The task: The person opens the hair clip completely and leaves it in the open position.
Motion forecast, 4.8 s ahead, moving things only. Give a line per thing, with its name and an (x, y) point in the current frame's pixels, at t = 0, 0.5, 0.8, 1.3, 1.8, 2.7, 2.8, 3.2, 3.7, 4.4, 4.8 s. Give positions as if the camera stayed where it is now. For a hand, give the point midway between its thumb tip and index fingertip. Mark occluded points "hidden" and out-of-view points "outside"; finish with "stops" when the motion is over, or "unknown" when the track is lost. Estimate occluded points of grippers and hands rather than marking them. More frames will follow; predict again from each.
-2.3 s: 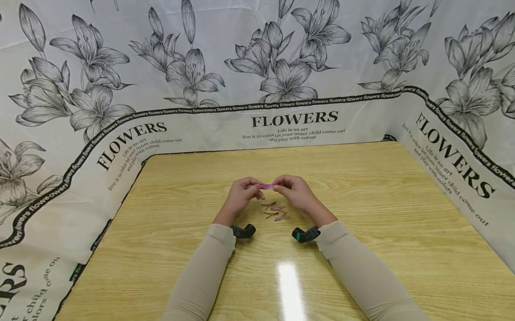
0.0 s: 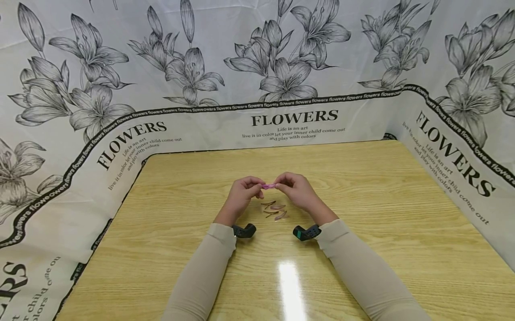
pink hair clip: (269, 186) (270, 189) (270, 191) (270, 194) (270, 196) stops
left hand: (272, 185) (274, 188) (274, 190) (273, 193) (273, 194) (274, 196) (274, 196) (274, 196) (274, 196) (276, 192) (280, 190)
right hand: (283, 184) (284, 186) (284, 188) (283, 191) (282, 194) (283, 195) (283, 195) (282, 196) (283, 194) (287, 187) (291, 186)

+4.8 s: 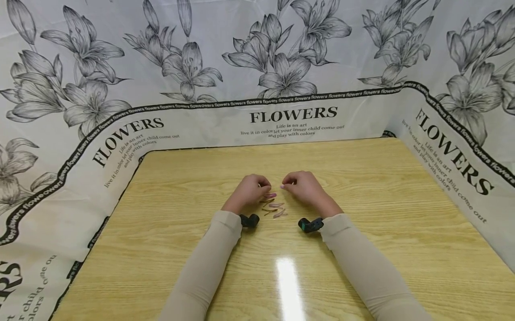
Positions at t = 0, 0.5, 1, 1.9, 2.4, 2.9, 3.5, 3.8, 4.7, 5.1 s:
right hand: (290, 184) (296, 185) (298, 186) (301, 189) (301, 190) (301, 189) (299, 185) (299, 182) stops

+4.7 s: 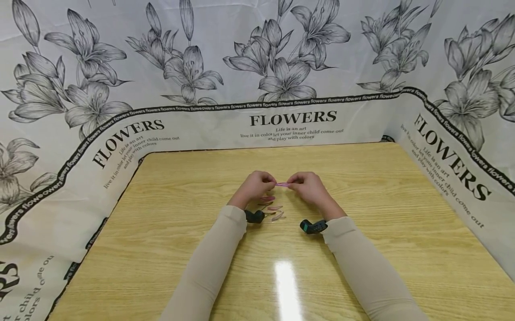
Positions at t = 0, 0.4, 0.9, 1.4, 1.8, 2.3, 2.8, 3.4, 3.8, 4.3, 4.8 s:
pink hair clip: (282, 185) (281, 185) (276, 185) (272, 186) stops
left hand: (284, 184) (283, 185) (277, 185) (274, 185) stops
right hand: (295, 183) (295, 183) (289, 183) (285, 185) stops

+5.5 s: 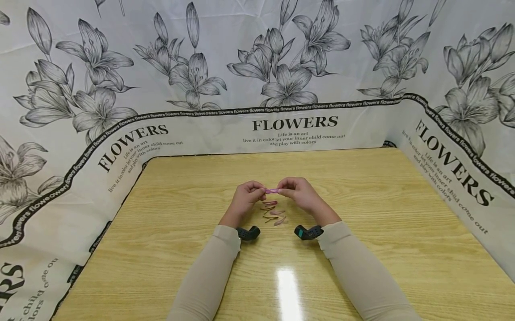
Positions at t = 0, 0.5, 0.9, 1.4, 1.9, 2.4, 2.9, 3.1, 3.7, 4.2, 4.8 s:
pink hair clip: (273, 191) (276, 191) (278, 192) (280, 194) (281, 197) (281, 200) (284, 202) stops
left hand: (273, 189) (276, 191) (280, 192) (282, 196) (285, 201) (286, 203) (287, 206) stops
right hand: (285, 190) (288, 189) (290, 189) (292, 190) (293, 192) (293, 193) (295, 197) (295, 197) (298, 200) stops

